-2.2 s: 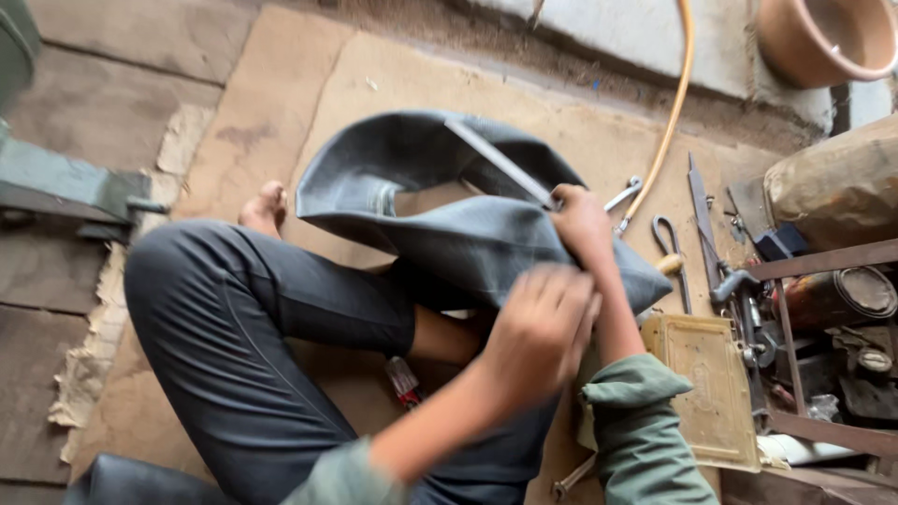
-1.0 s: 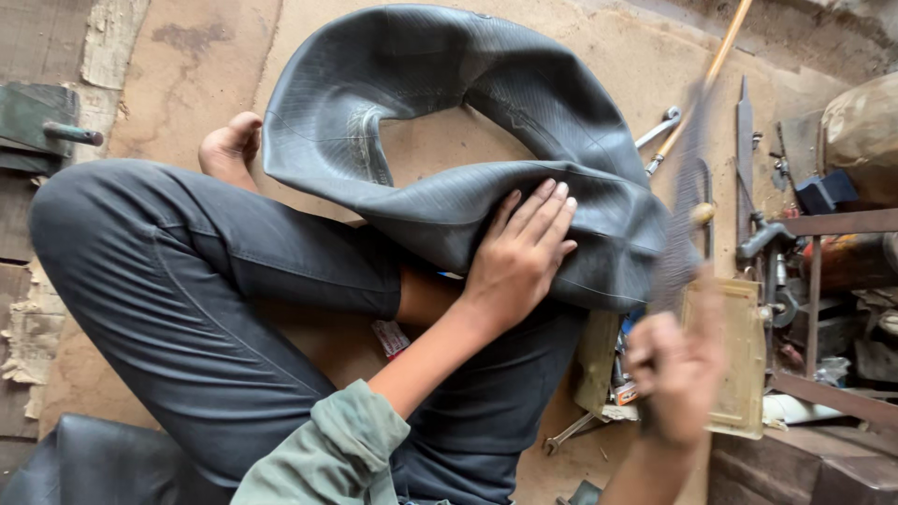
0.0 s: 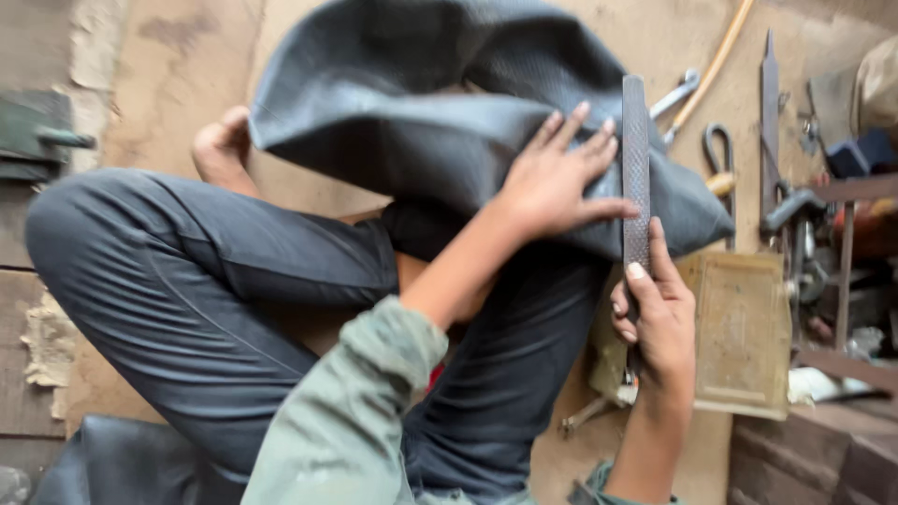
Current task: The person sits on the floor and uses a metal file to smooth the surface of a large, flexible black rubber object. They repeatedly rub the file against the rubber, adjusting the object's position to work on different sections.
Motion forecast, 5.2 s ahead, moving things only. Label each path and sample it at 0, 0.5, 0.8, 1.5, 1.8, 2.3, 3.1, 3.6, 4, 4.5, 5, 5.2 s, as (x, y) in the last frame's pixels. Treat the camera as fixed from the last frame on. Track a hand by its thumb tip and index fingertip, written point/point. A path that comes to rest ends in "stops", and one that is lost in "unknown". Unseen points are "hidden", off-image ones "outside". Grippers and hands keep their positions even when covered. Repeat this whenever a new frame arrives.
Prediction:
black rubber inner tube: (470, 143) (461, 148) (462, 142) (458, 138) (463, 144) (460, 166) (472, 184) stops
flat metal file: (636, 210) (646, 280) (617, 272) (613, 253) (609, 205) (612, 190) (644, 230) (596, 171) (600, 195) (622, 238) (626, 223) (607, 218)
left hand: (624, 207)/(608, 139) (599, 199)/(600, 149) (592, 209)/(596, 142) (590, 199)/(568, 130) (593, 200)/(563, 131) (592, 204)/(558, 136) (590, 229)/(566, 164) (590, 227)/(562, 163) (590, 224)/(557, 174) stops
right hand: (629, 275)/(651, 227) (645, 358)/(671, 298) (623, 348)/(639, 297) (627, 307)/(643, 261) (616, 259)/(630, 215) (631, 253)/(645, 209) (680, 279)/(678, 242) (628, 215)/(630, 186) (628, 250)/(634, 217) (650, 307)/(658, 255) (649, 284)/(663, 239) (634, 279)/(646, 232)

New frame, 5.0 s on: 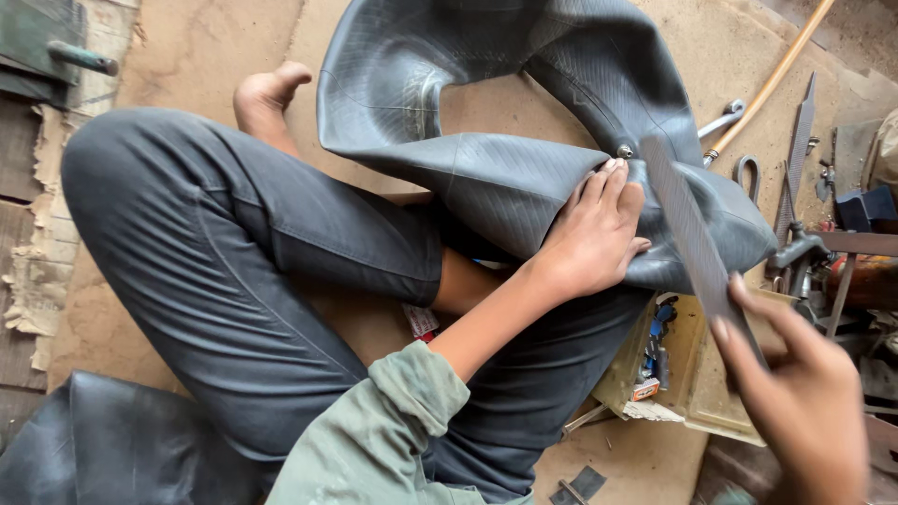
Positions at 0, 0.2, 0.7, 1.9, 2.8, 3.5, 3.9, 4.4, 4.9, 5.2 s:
black rubber inner tube: (526, 171) (524, 172) (520, 169) (525, 147) (532, 159) (523, 146) (551, 152) (528, 163) stops
flat metal file: (699, 255) (680, 246) (693, 260) (722, 276) (686, 202) (700, 220) (680, 171) (677, 216) (719, 272) (684, 212)
left hand: (646, 244)/(629, 189) (645, 244)/(628, 191) (643, 236)/(641, 186) (654, 229)/(629, 175) (659, 239)/(616, 170) (653, 225)/(610, 148) (678, 234)/(637, 164) (658, 232)/(624, 178) stops
right hand: (714, 325)/(734, 280) (698, 316)/(719, 269) (710, 330)/(729, 286) (736, 368)/(749, 313) (708, 273)/(712, 247) (735, 309)/(738, 273) (704, 246)/(704, 222) (700, 296)/(708, 269) (729, 345)/(737, 310) (712, 288)/(720, 257)

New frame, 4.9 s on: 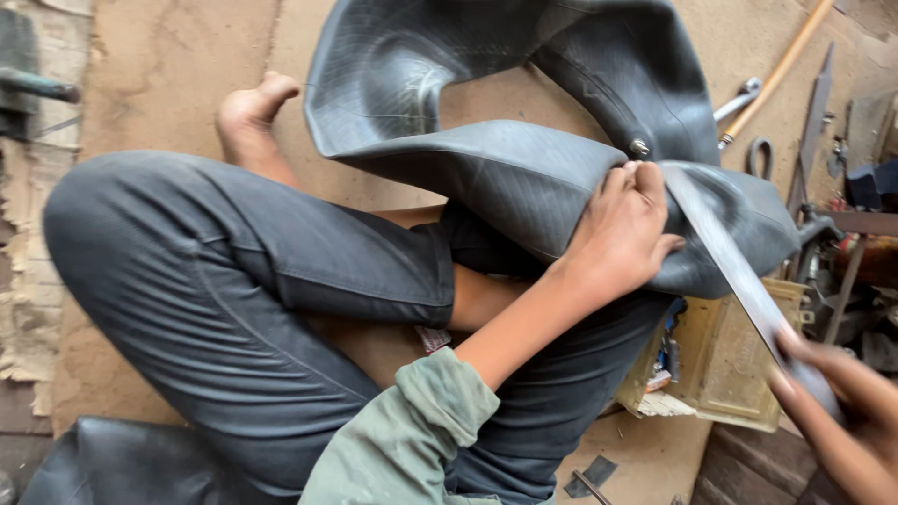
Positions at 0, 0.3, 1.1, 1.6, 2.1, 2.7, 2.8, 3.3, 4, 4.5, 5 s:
black rubber inner tube: (540, 166) (546, 170) (540, 172) (539, 169) (535, 165) (545, 157) (538, 161) (535, 167) (518, 209) (551, 155) (584, 145)
flat metal file: (747, 288) (710, 221) (766, 298) (752, 290) (711, 237) (748, 232) (795, 268) (690, 177) (679, 193) (779, 238) (692, 274)
left hand: (679, 241)/(646, 185) (684, 246)/(650, 187) (681, 243)/(656, 186) (676, 242)/(650, 188) (676, 241)/(648, 186) (678, 237)/(650, 183) (676, 239)/(648, 183) (682, 235)/(660, 180) (651, 238)/(652, 210) (648, 311)/(623, 304) (629, 259)/(622, 247)
right hand: (757, 366)/(764, 327) (740, 305)/(747, 270) (783, 365)/(786, 327) (780, 381)/(783, 342) (744, 330)/(755, 300) (781, 343)/(793, 310) (825, 389)/(833, 351) (730, 263)/(739, 236) (696, 307)/(724, 265) (719, 349)/(747, 321) (659, 368)/(694, 338)

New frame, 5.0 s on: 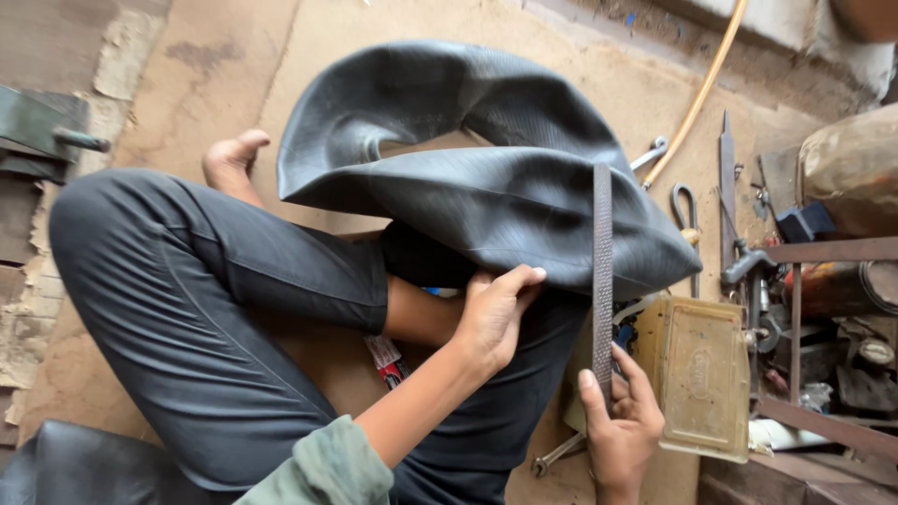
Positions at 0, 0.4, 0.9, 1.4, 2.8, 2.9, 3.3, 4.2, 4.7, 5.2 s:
black rubber inner tube: (484, 185) (479, 207) (488, 227) (605, 69) (422, 218) (415, 220) (394, 181) (383, 160) (391, 165) (410, 174)
flat metal file: (602, 288) (650, 267) (573, 241) (793, 85) (513, 138) (490, 124) (438, 50) (372, 64) (548, 67) (560, 249)
left hand: (536, 272)/(531, 264) (502, 290)/(520, 276) (448, 240)/(479, 224) (624, 141)/(627, 97) (390, 330)/(410, 273) (395, 324)/(413, 278) (355, 269)/(406, 247) (369, 223)/(402, 199) (380, 218)/(399, 193) (377, 221)/(406, 203)
right hand: (589, 377)/(616, 346) (611, 373)/(660, 336) (583, 346)/(615, 298) (764, 176)/(762, 167) (528, 239)/(535, 200) (504, 225)/(515, 192) (452, 155)/(492, 150) (411, 148)/(440, 138) (495, 199)/(500, 196) (555, 332)/(586, 301)

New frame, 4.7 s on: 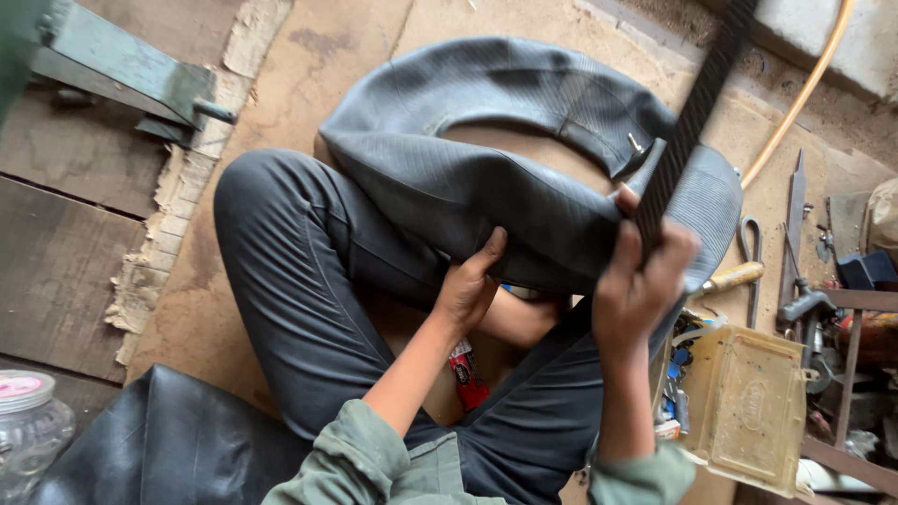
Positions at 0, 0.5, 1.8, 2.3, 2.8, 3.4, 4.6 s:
black rubber inner tube: (522, 189) (523, 200) (511, 188) (506, 173) (499, 169) (497, 166) (467, 163)
flat metal file: (692, 119) (657, 277) (546, 249) (562, 264) (550, 183) (524, 178) (706, 330)
left hand: (498, 235)/(509, 216) (492, 237)/(513, 226) (506, 217)/(516, 206) (499, 218)/(520, 220) (500, 221)/(524, 219) (506, 218)/(525, 221) (536, 240)/(523, 203)
right hand: (626, 222)/(630, 220) (652, 352)/(680, 326) (548, 307)/(562, 271) (559, 347)/(581, 310) (540, 269)/(561, 237) (516, 270)/(538, 238) (660, 418)/(710, 386)

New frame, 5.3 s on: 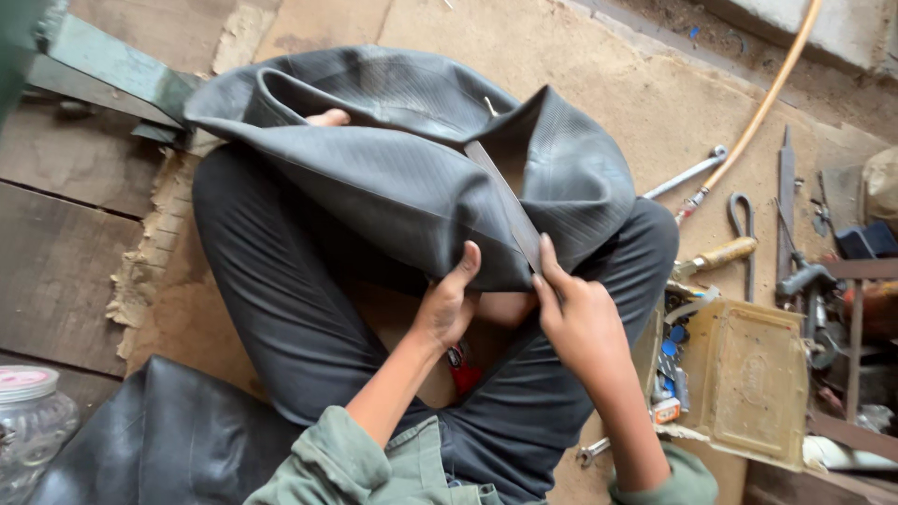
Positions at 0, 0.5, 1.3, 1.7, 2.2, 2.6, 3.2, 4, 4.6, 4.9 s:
black rubber inner tube: (428, 180) (420, 191) (400, 182) (396, 185) (397, 189) (382, 214) (383, 168) stops
flat metal file: (511, 213) (612, 139) (533, 88) (483, 77) (444, 145) (656, 109) (515, 343) (491, 364) stops
left hand: (470, 250)/(486, 233) (449, 241)/(465, 222) (489, 266)/(477, 234) (477, 288)/(478, 250) (425, 262)/(440, 234) (416, 266)/(413, 237) (431, 234)/(421, 208) (428, 236)/(434, 212) (423, 237)/(434, 214) (446, 250)/(446, 242)
right hand: (537, 281)/(540, 236) (550, 238)/(584, 231) (529, 177)/(553, 170) (521, 181)/(527, 170) (484, 212)/(480, 213) (609, 230)/(635, 221) (536, 376)/(564, 387) (460, 285)/(493, 139) (478, 213)/(494, 179) (490, 186)/(508, 181)

